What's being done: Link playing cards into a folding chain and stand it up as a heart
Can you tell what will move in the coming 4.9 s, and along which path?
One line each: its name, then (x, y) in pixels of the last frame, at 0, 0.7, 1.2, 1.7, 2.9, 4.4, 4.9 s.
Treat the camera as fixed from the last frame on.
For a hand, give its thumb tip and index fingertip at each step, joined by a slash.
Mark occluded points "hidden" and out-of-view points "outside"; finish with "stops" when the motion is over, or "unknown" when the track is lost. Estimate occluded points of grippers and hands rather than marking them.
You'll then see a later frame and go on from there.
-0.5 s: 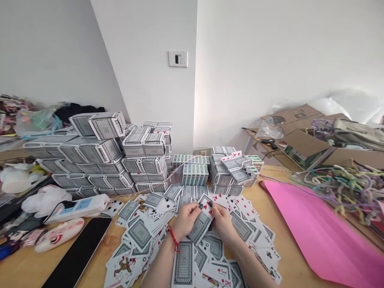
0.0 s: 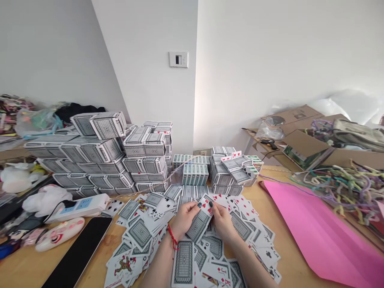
chain of linked playing cards: (200, 222) (175, 202) (175, 201) (174, 200) (190, 213) stops
folded gray-backed playing card: hidden (193, 207) (190, 205) (200, 196) stops
left hand: (202, 207)/(202, 214) (170, 191)/(178, 183) (169, 192)/(176, 184) (169, 192)/(177, 186) (189, 198)/(188, 190) (191, 201)/(190, 192) (193, 202)/(194, 192)
right hand: (211, 203)/(206, 209) (201, 213)/(198, 207) (188, 213)/(185, 200) (204, 199)/(201, 198) (209, 203)/(208, 204) (213, 202)/(210, 202) (214, 202)/(210, 200)

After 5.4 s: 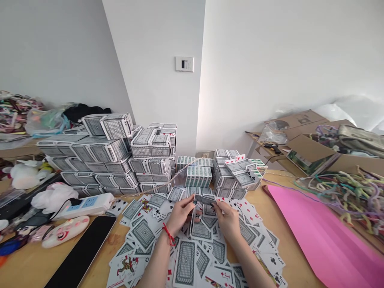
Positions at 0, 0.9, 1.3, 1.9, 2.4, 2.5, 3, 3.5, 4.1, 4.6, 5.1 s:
red-suit playing card: hidden hidden hidden (216, 196) (210, 198) (209, 198) (203, 200) stops
left hand: (196, 204)/(197, 195) (199, 205)/(200, 195) (194, 201)/(196, 194) (188, 196)/(189, 194) (188, 195)/(190, 193) (188, 195)/(190, 193) (190, 196)/(193, 192) (191, 196)/(193, 194) (194, 198)/(197, 197) (195, 199)/(198, 196) (198, 201)/(201, 198)
right hand: (216, 204)/(212, 209) (209, 208)/(204, 208) (205, 210)/(213, 194) (223, 201)/(219, 200) (221, 202)/(217, 201) (221, 203)/(216, 201) (220, 207)/(212, 202) (222, 212)/(210, 202) (217, 212)/(206, 204) (215, 213)/(205, 205) (217, 211)/(210, 202)

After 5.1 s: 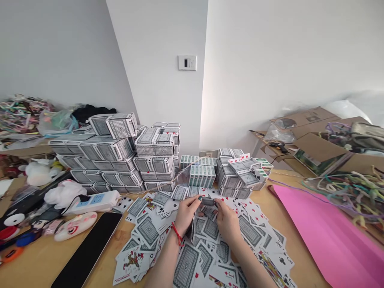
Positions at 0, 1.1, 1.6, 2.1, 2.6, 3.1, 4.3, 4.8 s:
right hand: (221, 210)/(214, 201) (221, 206)/(213, 203) (217, 207)/(209, 203) (217, 206)/(210, 202) (219, 208)/(210, 201) (211, 215)/(206, 197) (212, 207)/(210, 210) (214, 207)/(213, 211)

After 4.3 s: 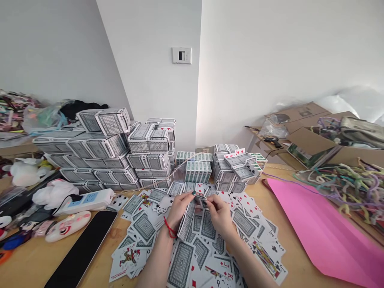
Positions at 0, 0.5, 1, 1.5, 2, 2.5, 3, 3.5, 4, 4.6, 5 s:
chain of linked playing cards: (188, 217) (188, 217) (191, 215) (190, 212) (189, 210) (189, 209) (190, 209) (194, 212) stops
gray-backed playing card: hidden hidden hidden (211, 197) (212, 205) (214, 201) (217, 199) (216, 198) stops
left hand: (197, 195)/(201, 195) (197, 194)/(200, 193) (194, 194)/(198, 190) (191, 191)/(194, 193) (187, 188)/(190, 190) (187, 188)/(191, 190) (190, 190)/(193, 193) (193, 192)/(196, 188) (194, 192)/(198, 192) (195, 191)/(198, 196) (196, 192)/(200, 195)
right hand: (208, 202)/(206, 205) (210, 202)/(209, 206) (211, 199)/(208, 193) (210, 201)/(214, 191) (216, 194)/(212, 196) (210, 203)/(211, 197) (217, 204)/(218, 201) (216, 201)/(212, 198) stops

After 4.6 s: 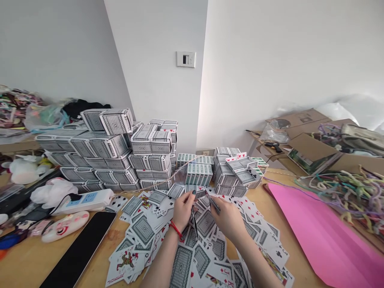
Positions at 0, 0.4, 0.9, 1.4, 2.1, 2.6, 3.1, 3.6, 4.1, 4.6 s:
gray-backed playing card: (214, 202) (214, 202) (214, 204) (214, 205) (213, 207) (211, 209) (212, 210) hidden hidden hidden
left hand: (195, 194)/(199, 199) (197, 194)/(200, 197) (197, 195)/(202, 197) (197, 197)/(199, 204) (200, 198)/(204, 202) (197, 197)/(197, 204) (200, 198)/(204, 204) (200, 199)/(205, 194) (191, 194)/(195, 188) (186, 194)/(191, 190)
right hand: (214, 206)/(208, 199) (215, 205)/(210, 200) (214, 207)/(208, 195) (214, 208)/(208, 199) (213, 210)/(209, 203) (209, 218)/(206, 204) (209, 219)/(211, 210) (214, 205)/(207, 200) (209, 232)/(208, 210) (206, 232)/(200, 212)

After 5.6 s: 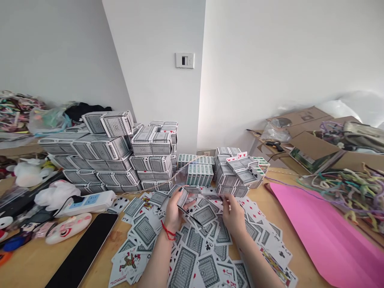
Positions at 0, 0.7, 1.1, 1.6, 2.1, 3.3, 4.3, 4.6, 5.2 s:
chain of linked playing cards: (190, 212) (191, 212) (191, 212) (191, 211) (195, 212) (199, 212) (199, 208) (198, 207) (200, 210)
left hand: (183, 192)/(186, 188) (185, 192)/(188, 188) (185, 193)/(189, 189) (185, 192)/(189, 189) (189, 193)/(194, 189) (192, 194)/(197, 190) (191, 193)/(194, 189) (189, 192)/(191, 188) (191, 193)/(194, 189)
right hand: (224, 201)/(220, 200) (225, 200)/(224, 200) (225, 201)/(223, 200) (223, 204)/(217, 200) (221, 208)/(212, 202) (213, 210)/(206, 204) (216, 209)/(207, 202) stops

